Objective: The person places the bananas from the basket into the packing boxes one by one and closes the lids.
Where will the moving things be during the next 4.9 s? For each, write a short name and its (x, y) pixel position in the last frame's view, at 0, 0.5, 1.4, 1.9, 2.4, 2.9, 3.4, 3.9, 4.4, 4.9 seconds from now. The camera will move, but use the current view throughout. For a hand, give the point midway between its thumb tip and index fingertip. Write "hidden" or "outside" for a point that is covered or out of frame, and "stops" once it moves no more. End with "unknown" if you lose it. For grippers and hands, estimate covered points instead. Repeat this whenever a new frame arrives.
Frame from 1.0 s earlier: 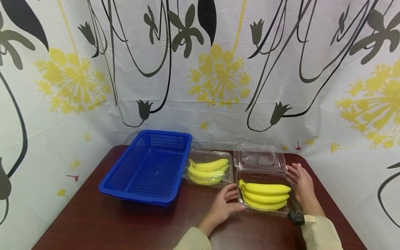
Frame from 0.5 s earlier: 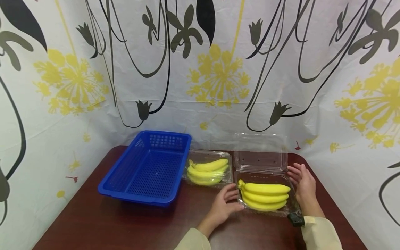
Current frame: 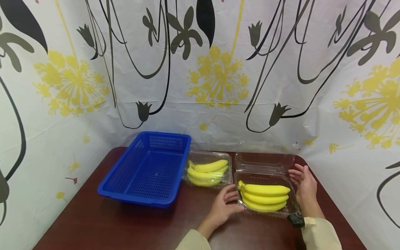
right hand: (304, 164) (305, 166) (307, 172) (298, 181) (296, 183) (295, 182) (296, 182) (298, 183) (307, 191) (305, 188)

